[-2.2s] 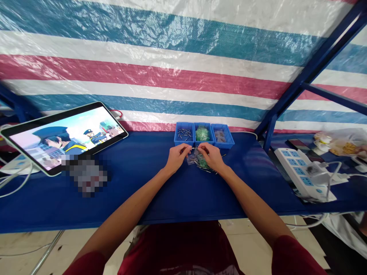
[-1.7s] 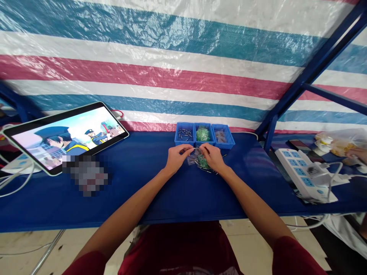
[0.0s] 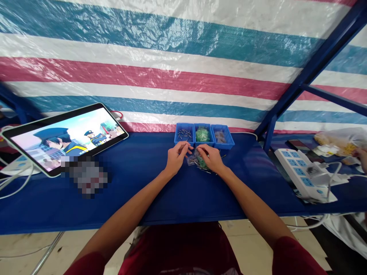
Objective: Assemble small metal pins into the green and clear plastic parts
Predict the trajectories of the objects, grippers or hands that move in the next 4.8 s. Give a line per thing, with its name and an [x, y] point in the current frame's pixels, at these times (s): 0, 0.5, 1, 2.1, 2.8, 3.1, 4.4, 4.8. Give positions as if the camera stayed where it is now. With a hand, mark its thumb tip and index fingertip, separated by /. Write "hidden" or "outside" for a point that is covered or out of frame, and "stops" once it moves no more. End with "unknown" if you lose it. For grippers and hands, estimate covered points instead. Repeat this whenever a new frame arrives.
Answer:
left hand: [188, 146]/[191, 146] [190, 148]/[193, 148] [192, 149]/[193, 146] [191, 148]/[188, 158] [191, 148]/[193, 147] [192, 150]/[191, 148] [195, 159]/[195, 160] [206, 173]/[208, 172]
right hand: [199, 149]/[196, 151] [201, 148]/[197, 149] [197, 152]/[194, 150] [197, 152]/[196, 153] [202, 147]/[199, 149] [199, 150]/[197, 149] [205, 144]/[206, 151] [204, 144]/[206, 151]

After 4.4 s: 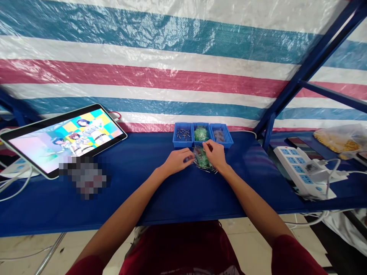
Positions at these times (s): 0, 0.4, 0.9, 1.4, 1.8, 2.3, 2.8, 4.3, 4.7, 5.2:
left hand: [194, 159]/[194, 159] [205, 172]/[207, 171] [206, 173]/[205, 173] [195, 153]/[194, 154] [193, 151]/[192, 151] [195, 147]/[194, 148] [192, 148]/[191, 152] [189, 146]/[189, 147] [192, 149]/[195, 148] [191, 149]/[190, 147]
right hand: [203, 143]/[205, 150] [203, 143]/[205, 150] [202, 144]/[204, 151] [199, 148]/[198, 150] [195, 153]/[194, 152] [200, 146]/[199, 151] [197, 150]/[196, 151] [199, 147]/[196, 148] [200, 146]/[197, 147] [193, 154]/[193, 155]

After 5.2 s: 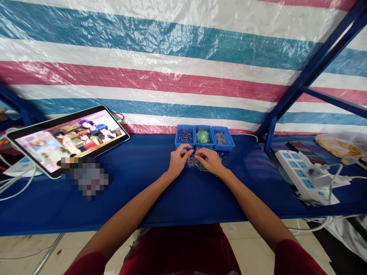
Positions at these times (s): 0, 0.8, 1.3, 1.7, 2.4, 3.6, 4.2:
left hand: [193, 151]/[192, 149] [192, 150]/[192, 154] [194, 151]/[194, 150] [193, 150]/[193, 149] [194, 151]/[192, 147] [188, 138]/[187, 135] [198, 162]/[201, 159]
right hand: [196, 156]/[195, 157] [198, 153]/[198, 153] [198, 152]/[198, 157] [202, 149]/[199, 153] [198, 154]/[196, 155] [202, 149]/[200, 152] [205, 147]/[205, 152]

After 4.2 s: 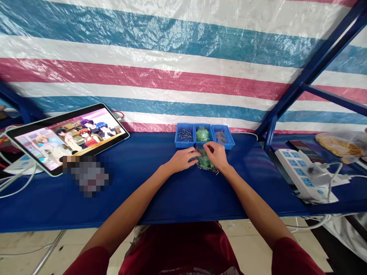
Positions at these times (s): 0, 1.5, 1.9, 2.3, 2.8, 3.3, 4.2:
small clear green plastic bag: hidden hidden hidden [202, 152] [198, 148] stops
left hand: [198, 161]/[201, 157] [204, 167]/[205, 162] [204, 163]/[204, 161] [200, 156]/[203, 155] [193, 147]/[195, 144] [194, 146]/[190, 155] [195, 148]/[192, 151]
right hand: [205, 145]/[204, 151] [205, 145]/[204, 150] [204, 145]/[204, 150] [205, 145]/[204, 150] [198, 150]/[202, 155] [205, 148]/[199, 140] [203, 148]/[199, 144]

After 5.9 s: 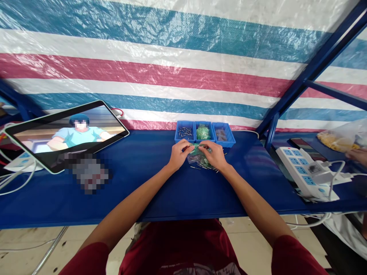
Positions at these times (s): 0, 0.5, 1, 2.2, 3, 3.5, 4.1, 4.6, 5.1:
small clear green plastic bag: [196, 147] [209, 133] [204, 133] hidden hidden hidden hidden hidden hidden
left hand: [195, 147]/[192, 152] [189, 142]/[191, 143] [190, 142]/[191, 144] [198, 145]/[198, 147] [197, 146]/[198, 146] [196, 146]/[196, 148] stops
right hand: [200, 147]/[198, 146] [212, 133]/[211, 133] [207, 134]/[206, 132] [204, 142]/[202, 143] [204, 144]/[204, 149] [202, 147]/[201, 145] stops

